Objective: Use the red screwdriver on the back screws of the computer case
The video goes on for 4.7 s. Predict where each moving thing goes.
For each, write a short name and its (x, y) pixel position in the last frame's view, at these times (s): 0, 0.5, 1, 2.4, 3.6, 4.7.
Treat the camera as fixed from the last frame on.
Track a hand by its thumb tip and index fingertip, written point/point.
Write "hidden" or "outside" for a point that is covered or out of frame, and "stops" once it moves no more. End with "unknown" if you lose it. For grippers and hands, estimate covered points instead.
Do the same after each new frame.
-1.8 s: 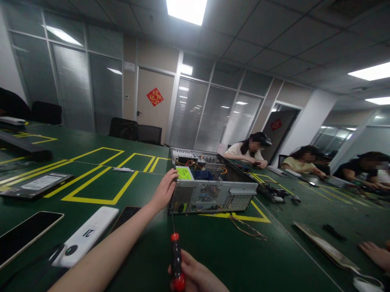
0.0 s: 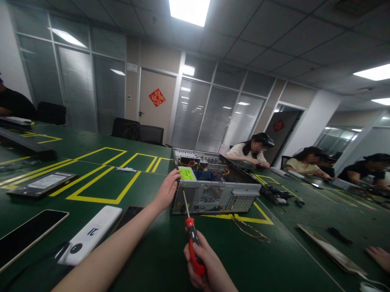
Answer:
red and black screwdriver: (192, 231) (194, 228) (195, 227) (200, 224) (195, 239) (186, 249)
right hand: (193, 239)/(187, 228) (198, 230)/(191, 239) (199, 228)/(193, 236) (203, 217)/(198, 223) (198, 227)/(194, 239) (187, 238)/(182, 250)

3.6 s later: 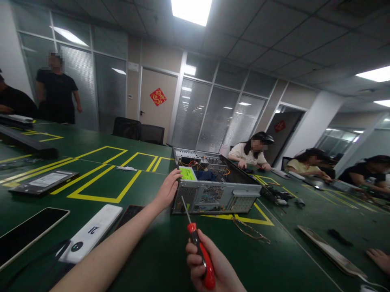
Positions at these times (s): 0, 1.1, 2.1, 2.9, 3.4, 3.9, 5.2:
red and black screwdriver: (195, 238) (186, 248) (186, 248) (185, 249) (183, 249) (184, 248) (194, 249)
right hand: (198, 226)/(194, 238) (187, 237)/(182, 249) (188, 240)/(183, 253) (190, 241)/(177, 251) (186, 243)/(176, 254) (187, 241)/(182, 249) (197, 241)/(191, 249)

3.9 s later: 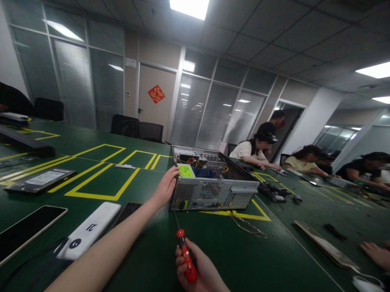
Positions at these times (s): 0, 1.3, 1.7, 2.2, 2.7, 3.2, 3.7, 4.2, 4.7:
red and black screwdriver: (183, 244) (193, 245) (198, 245) (197, 245) (197, 246) (196, 246) (204, 243) (202, 242) (200, 239)
right hand: (186, 238)/(180, 246) (196, 238)/(189, 246) (201, 238)/(192, 241) (200, 238)/(192, 241) (200, 239)/(192, 241) (198, 238)/(191, 241) (213, 258)/(202, 240) (205, 242)/(200, 243) (207, 249)/(199, 245)

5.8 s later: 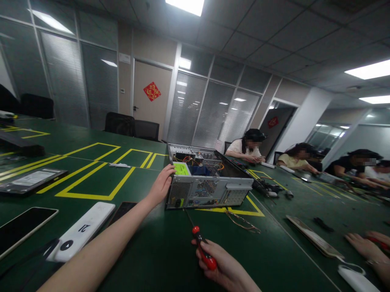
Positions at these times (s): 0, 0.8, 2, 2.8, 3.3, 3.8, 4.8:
red and black screwdriver: (199, 238) (195, 239) (189, 222) (188, 218) (180, 222) (185, 219) (185, 218)
right hand: (200, 240)/(195, 242) (200, 246)/(194, 238) (196, 230)/(185, 221) (196, 223)/(184, 228) (189, 247)/(170, 226) (194, 232)/(181, 231) (197, 236)/(181, 235)

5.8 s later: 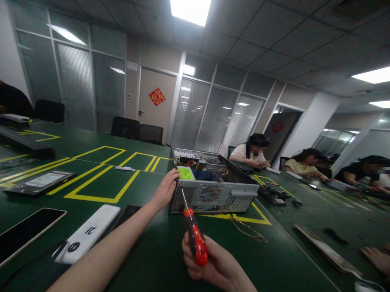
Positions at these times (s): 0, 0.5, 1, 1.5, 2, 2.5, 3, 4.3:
red and black screwdriver: (191, 223) (189, 226) (188, 230) (197, 255) (196, 250) (197, 251) (200, 251) (200, 249)
right hand: (205, 241)/(188, 239) (198, 236)/(178, 228) (198, 244)/(183, 240) (203, 263)/(194, 269) (201, 256)/(193, 263) (200, 257)/(192, 261) (202, 257)/(195, 259) (196, 257)/(196, 255)

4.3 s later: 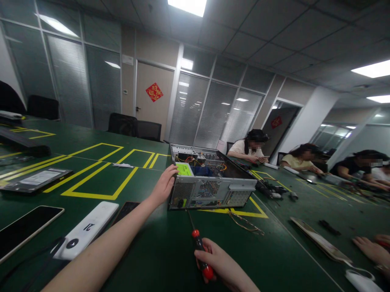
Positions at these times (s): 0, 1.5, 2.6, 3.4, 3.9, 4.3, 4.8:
right hand: (194, 250)/(195, 248) (205, 243)/(203, 248) (202, 239)/(203, 240) (204, 236)/(199, 244) (203, 237)/(202, 245) (204, 236)/(197, 241) (202, 237)/(196, 243)

